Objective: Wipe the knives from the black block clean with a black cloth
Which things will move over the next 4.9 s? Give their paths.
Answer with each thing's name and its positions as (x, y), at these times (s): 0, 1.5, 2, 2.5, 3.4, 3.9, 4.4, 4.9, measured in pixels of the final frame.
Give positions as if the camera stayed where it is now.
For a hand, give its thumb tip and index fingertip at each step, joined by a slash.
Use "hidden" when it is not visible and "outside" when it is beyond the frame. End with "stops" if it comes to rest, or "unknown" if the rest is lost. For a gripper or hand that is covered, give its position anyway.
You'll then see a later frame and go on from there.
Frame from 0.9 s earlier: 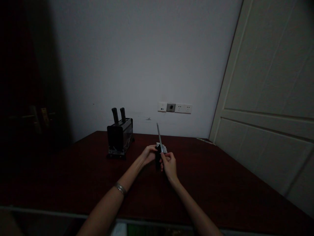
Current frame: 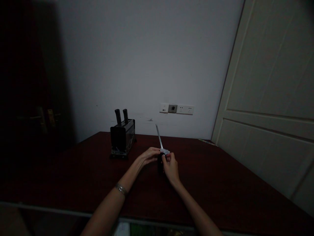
black-handled honing steel: (161, 146) (161, 148) (159, 148) (163, 133) (159, 138) stops
black and white cloth: (162, 156) hidden (154, 145) stops
right hand: (163, 155)/(165, 158) (162, 155)/(166, 158) (161, 158)/(162, 160) (161, 146)/(161, 143) (159, 151)/(160, 149) stops

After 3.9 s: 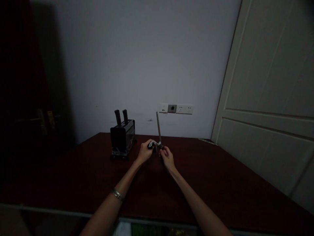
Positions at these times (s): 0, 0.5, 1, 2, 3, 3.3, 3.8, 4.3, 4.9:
black and white cloth: (153, 145) (154, 146) (153, 145) (160, 149) (152, 143) (153, 144) (157, 148) stops
left hand: (155, 148)/(157, 145) (155, 149)/(157, 144) (154, 149)/(156, 143) (157, 151)/(163, 147) (153, 143)/(154, 141) (155, 144)/(157, 141) (159, 149)/(161, 146) stops

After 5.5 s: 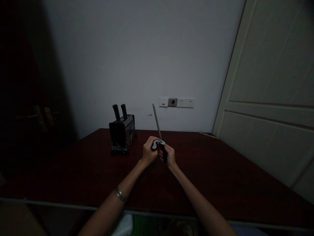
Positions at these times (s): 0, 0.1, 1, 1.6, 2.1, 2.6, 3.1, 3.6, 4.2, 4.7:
black and white cloth: (156, 144) (153, 143) (151, 139) (153, 142) (154, 143) (157, 144) (149, 136) (153, 139) (153, 141) (156, 144)
left hand: (157, 145)/(160, 142) (154, 143)/(157, 140) (152, 139)/(154, 135) (153, 142)/(155, 139) (153, 144)/(156, 139) (155, 145)/(159, 141) (150, 136)/(149, 132) (153, 140)/(156, 134) (152, 143)/(156, 137) (155, 145)/(159, 140)

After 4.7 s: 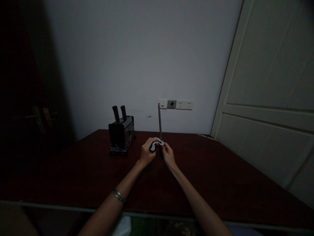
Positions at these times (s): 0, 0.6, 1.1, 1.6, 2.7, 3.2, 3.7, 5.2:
black and white cloth: (156, 145) (156, 144) (153, 145) (153, 144) (155, 148) (146, 140) (151, 142) (155, 146)
left hand: (155, 146)/(159, 141) (159, 146)/(161, 140) (156, 143)/(158, 141) (154, 143)/(157, 140) (159, 147)/(162, 145) (149, 136)/(149, 136) (154, 141)/(156, 138) (157, 145)/(159, 143)

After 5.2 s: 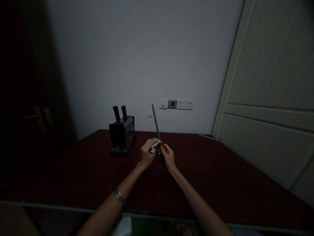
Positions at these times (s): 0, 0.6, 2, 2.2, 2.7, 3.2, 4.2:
black-handled honing steel: (158, 133) (159, 133) (163, 132) (162, 132) (162, 135) (158, 134) (132, 52)
black and white cloth: (155, 146) (156, 148) hidden (150, 160) stops
right hand: (161, 146)/(160, 147) (161, 146)/(160, 147) (163, 144)/(161, 146) (162, 144)/(159, 143) (162, 143)/(158, 143) (158, 143)/(155, 142) (158, 140)/(153, 145)

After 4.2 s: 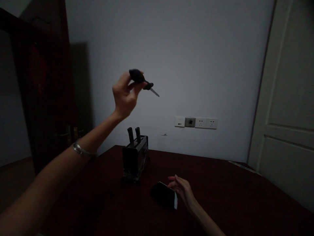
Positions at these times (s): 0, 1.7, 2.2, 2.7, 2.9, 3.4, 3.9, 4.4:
black-handled honing steel: (149, 86) (134, 113) (135, 116) (135, 119) stops
left hand: (144, 85)/(142, 75) (137, 95)/(134, 95) unknown
right hand: (176, 175)/(169, 179) (177, 183)/(173, 188) stops

